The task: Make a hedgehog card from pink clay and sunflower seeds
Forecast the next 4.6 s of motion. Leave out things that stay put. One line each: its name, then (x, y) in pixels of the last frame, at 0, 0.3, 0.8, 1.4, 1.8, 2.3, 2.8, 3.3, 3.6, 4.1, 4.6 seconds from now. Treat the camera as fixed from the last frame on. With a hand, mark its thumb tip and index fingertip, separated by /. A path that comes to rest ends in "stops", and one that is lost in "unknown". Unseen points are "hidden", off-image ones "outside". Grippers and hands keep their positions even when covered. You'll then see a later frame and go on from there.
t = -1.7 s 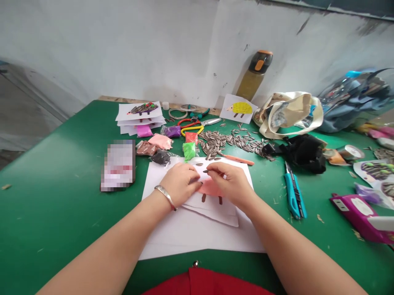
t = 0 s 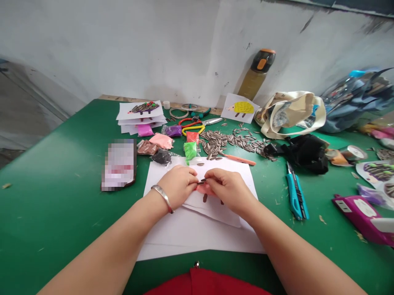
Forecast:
sunflower seed: (204, 180) (203, 180) (202, 181) (202, 181) (220, 168) (228, 173) (217, 166) (206, 175) (201, 180) stops
left hand: (198, 182)/(198, 191) (197, 184)/(197, 192) (196, 186)/(195, 193) (197, 188)/(195, 193) (195, 192)/(196, 190) (194, 200)/(197, 187) (198, 198)/(197, 186) (200, 193)/(196, 187) stops
right hand: (210, 181)/(204, 184) (211, 180)/(204, 183) (210, 181)/(204, 184) (209, 181)/(202, 183) (226, 169)/(221, 168) (232, 172)/(228, 173) (222, 166)/(219, 163) (214, 172)/(209, 177) (205, 180)/(204, 189) stops

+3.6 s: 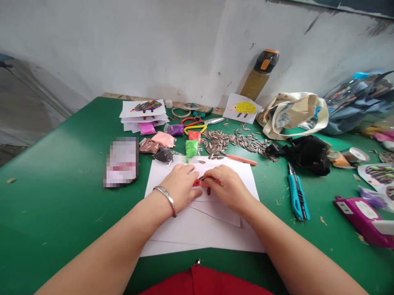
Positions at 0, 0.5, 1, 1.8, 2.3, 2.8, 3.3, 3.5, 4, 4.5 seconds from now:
sunflower seed: hidden hidden hidden hidden hidden hidden hidden hidden (225, 163) (204, 184)
right hand: (207, 179)/(206, 187) (206, 179)/(204, 187) (205, 180)/(203, 187) (207, 180)/(208, 188) (207, 179)/(208, 187) (226, 160)/(217, 159) (227, 162)/(219, 162) (228, 164)/(221, 163) (229, 163)/(225, 165) (211, 183)/(204, 184)

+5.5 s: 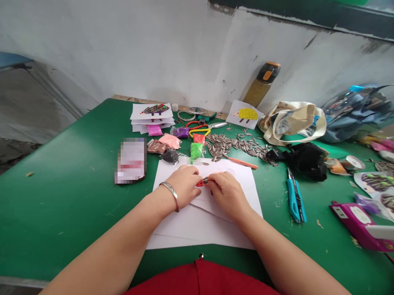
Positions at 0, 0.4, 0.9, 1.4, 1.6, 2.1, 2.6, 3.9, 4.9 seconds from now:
left hand: (199, 190)/(198, 188) (199, 190)/(198, 188) (198, 190)/(198, 188) (204, 182)/(200, 185) (205, 180)/(201, 182) unknown
right hand: (210, 181)/(207, 185) (210, 182)/(207, 186) (210, 183)/(205, 186) (213, 182)/(211, 188) (214, 183)/(211, 188) (213, 181)/(209, 185) (212, 181)/(209, 187) (224, 175)/(216, 177) (208, 165)/(207, 168)

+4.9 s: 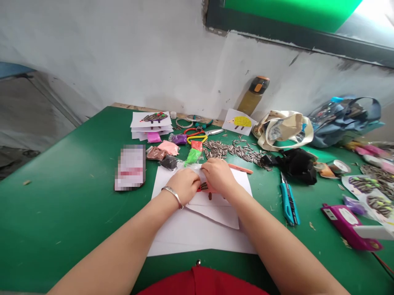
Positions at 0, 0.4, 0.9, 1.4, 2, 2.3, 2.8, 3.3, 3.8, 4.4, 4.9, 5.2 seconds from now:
sunflower seed: (202, 168) (218, 169) (210, 179) (209, 181) stops
left hand: (198, 181)/(197, 190) (199, 181)/(198, 190) (200, 181)/(199, 190) (200, 181)/(199, 189) (199, 181)/(200, 188) (199, 182)/(199, 189) (199, 183)/(199, 187) (202, 185)/(203, 190) (202, 184)/(203, 190) (202, 177)/(204, 182) stops
right hand: (206, 171)/(206, 174) (222, 172)/(217, 172) (214, 181)/(210, 185) (214, 181)/(211, 187) (213, 180)/(208, 186) (212, 181)/(209, 189) (212, 181)/(208, 186) (214, 182)/(213, 189) (213, 182)/(212, 187) (216, 178)/(213, 180) stops

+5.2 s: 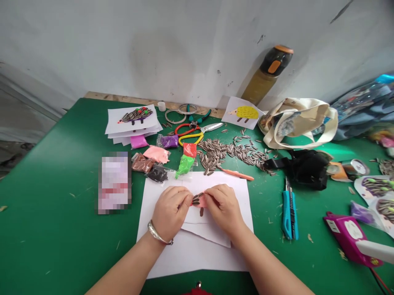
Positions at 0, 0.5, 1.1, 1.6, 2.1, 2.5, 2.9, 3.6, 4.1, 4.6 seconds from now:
left hand: (189, 196)/(194, 200) (191, 198)/(194, 203) (194, 198)/(192, 208) stops
right hand: (208, 194)/(203, 196) (209, 197)/(203, 199) (212, 197)/(208, 201) (218, 227)/(211, 230) (207, 263)/(201, 267) (211, 231)/(208, 236) (213, 204)/(207, 212) (215, 177)/(207, 176) (218, 176)/(208, 171) (217, 176)/(213, 176)

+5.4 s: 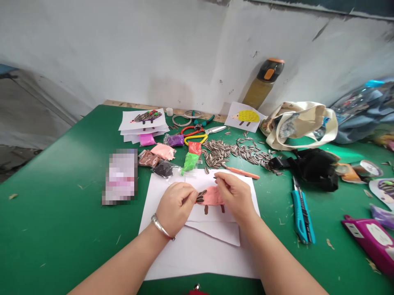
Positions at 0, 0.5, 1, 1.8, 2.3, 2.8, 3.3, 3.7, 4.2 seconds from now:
sunflower seed: (215, 177) (212, 178) (203, 194) (202, 197) stops
right hand: (221, 179)/(214, 176) (217, 181)/(213, 181) (212, 194)/(205, 199) (209, 196)/(209, 207) (202, 200)/(209, 207) (206, 199)/(207, 208) (211, 193)/(213, 202) (205, 197)/(211, 203) (219, 180)/(212, 182)

